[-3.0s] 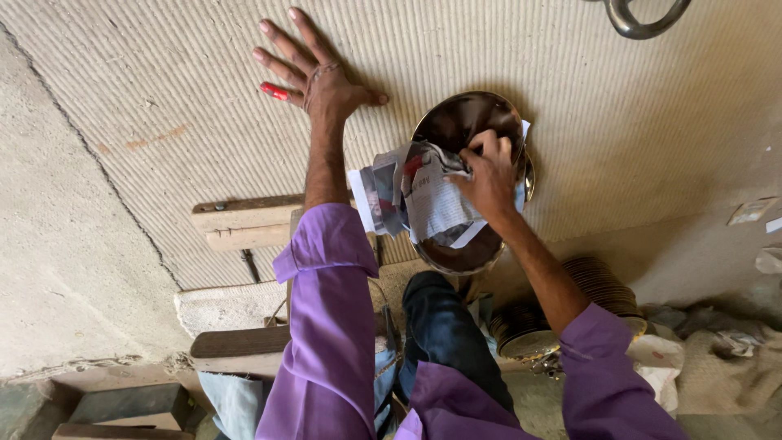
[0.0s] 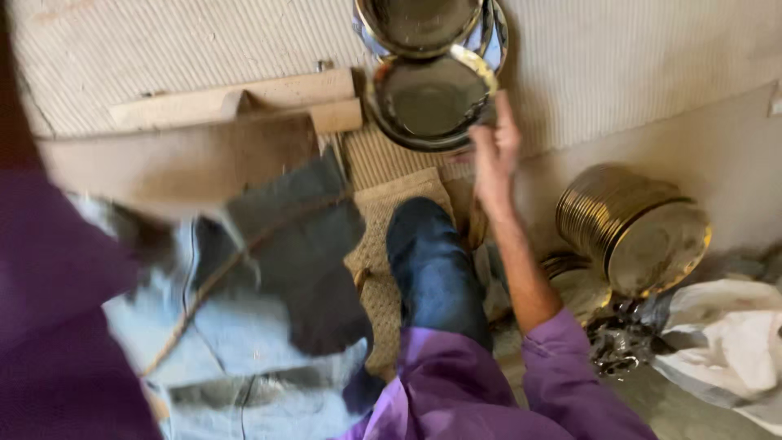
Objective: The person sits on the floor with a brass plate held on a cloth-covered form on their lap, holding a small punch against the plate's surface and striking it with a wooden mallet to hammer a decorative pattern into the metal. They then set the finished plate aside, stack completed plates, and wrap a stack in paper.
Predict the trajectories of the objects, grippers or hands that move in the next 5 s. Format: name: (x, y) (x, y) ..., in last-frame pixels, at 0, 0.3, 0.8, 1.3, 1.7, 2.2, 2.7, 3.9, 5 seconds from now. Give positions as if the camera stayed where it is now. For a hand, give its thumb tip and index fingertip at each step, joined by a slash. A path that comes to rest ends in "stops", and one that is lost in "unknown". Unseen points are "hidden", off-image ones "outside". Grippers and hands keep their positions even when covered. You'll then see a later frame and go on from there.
brass plate with scalloped rim: (431, 98) (582, 111) (488, 123) (110, 255) (102, 287) (155, 274) (148, 260) (193, 273) (202, 272)
brass plate with scalloped rim: (418, 15) (419, 14) (419, 12) (420, 10) outside outside (438, 49) (231, 258) (240, 258)
brass plate with scalloped rim: hidden hidden hidden hidden hidden hidden hidden (465, 16) outside
pale newspaper sheet: hidden hidden hidden hidden hidden hidden hidden (423, 32) (523, 150)
left hand: (195, 40)/outside (91, 238)/(1, 146) (126, 398)/(81, 307) (17, 365)/(44, 295) (32, 384)/(41, 361) (88, 353)/(124, 349) (64, 371)/(81, 314) (157, 340)/(140, 303) (166, 341)/(142, 308)
right hand: (479, 117)/(509, 69) (601, 113)/(629, 70) (585, 127)/(613, 84) outside outside outside (524, 83)/(545, 78) (364, 26)/outside (414, 2)/(418, 5)

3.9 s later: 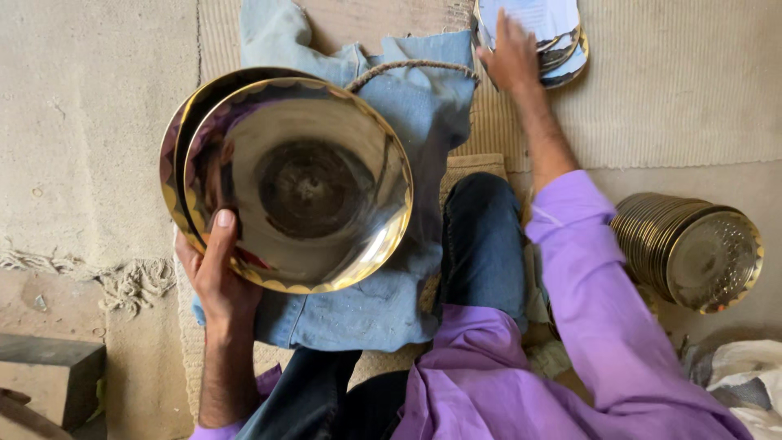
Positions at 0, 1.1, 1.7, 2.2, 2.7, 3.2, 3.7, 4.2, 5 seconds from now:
brass plate with scalloped rim: (271, 175) (280, 175) (301, 136) (300, 135) (289, 153) (285, 159) (306, 156) (313, 150) (304, 139)
brass plate with scalloped rim: (299, 186) (308, 188) (319, 140) (314, 141) (306, 161) (300, 170) (319, 168) (333, 156) (319, 148)
brass plate with scalloped rim: (550, 39) (528, 5) (553, 66) (376, 135) (312, 179) (308, 188) (324, 186) (336, 177) (326, 165)
brass plate with scalloped rim: hidden hidden (539, 44) (539, 44) (539, 44) (539, 44) (532, 41) (584, 27) (321, 256)
pale newspaper sheet: (533, 17) (583, 155) (583, 155) (583, 155) (583, 155) (583, 155) (583, 155) hidden hidden
printed newspaper sheet: hidden hidden (541, 47) (541, 47) (541, 47) (584, 99) (565, 237) stops
left hand: (225, 214)/(217, 183) (233, 218)/(218, 187) (241, 173)/(246, 155) (205, 180)/(236, 143) (248, 201)/(238, 173) (239, 211)/(222, 166) (247, 207)/(235, 178) (257, 195)/(266, 163) (175, 203)/(235, 157)
right hand: (465, 34)/outside (504, 32)/(506, 35) (607, 51)/(623, 57) (455, 193)/(463, 205) (494, 100)/(490, 69) (548, 110)/(544, 99) (522, 82)/(520, 57) (647, 11)/(640, 26) (397, 266)/(392, 265)

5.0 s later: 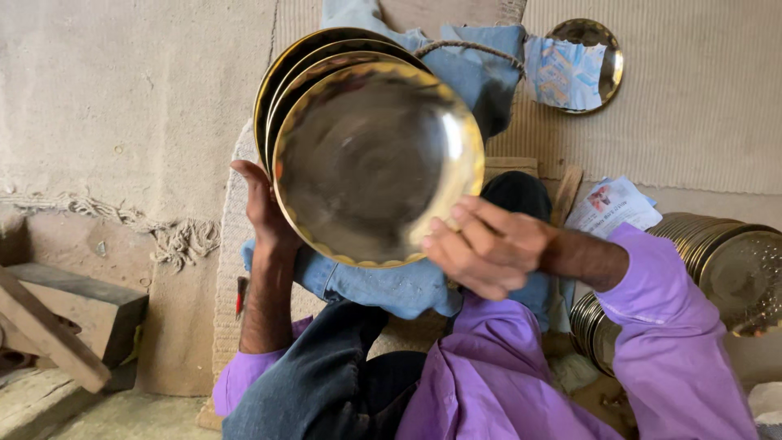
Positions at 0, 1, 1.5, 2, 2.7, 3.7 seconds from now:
brass plate with scalloped rim: (352, 126) (331, 134) (340, 128) (356, 113) (367, 107) (223, 107)
brass plate with scalloped rim: (363, 138) (341, 149) (350, 142) (361, 124) (374, 121) (225, 111)
brass plate with scalloped rim: (369, 150) (341, 164) (352, 157) (364, 133) (379, 131) (227, 114)
brass plate with scalloped rim: (378, 165) (343, 175) (353, 168) (366, 146) (379, 148) (213, 109)
brass plate with scalloped rim: (579, 66) (579, 66) (580, 68) (617, 106) (385, 160) (226, 120)
blue patterned newspaper piece: (566, 73) (639, 190) (599, 210) stops
left hand: (234, 166)/(288, 136) (271, 174)/(270, 136) (280, 182)/(275, 138) (289, 144)/(298, 118) (251, 123)/(312, 103) (195, 140)/(207, 130)
right hand: (428, 235)/(423, 230) (593, 195)/(599, 188) (561, 118)/(565, 87) (654, 105)/(653, 100) (443, 218)/(428, 212) (632, 108)/(663, 67)

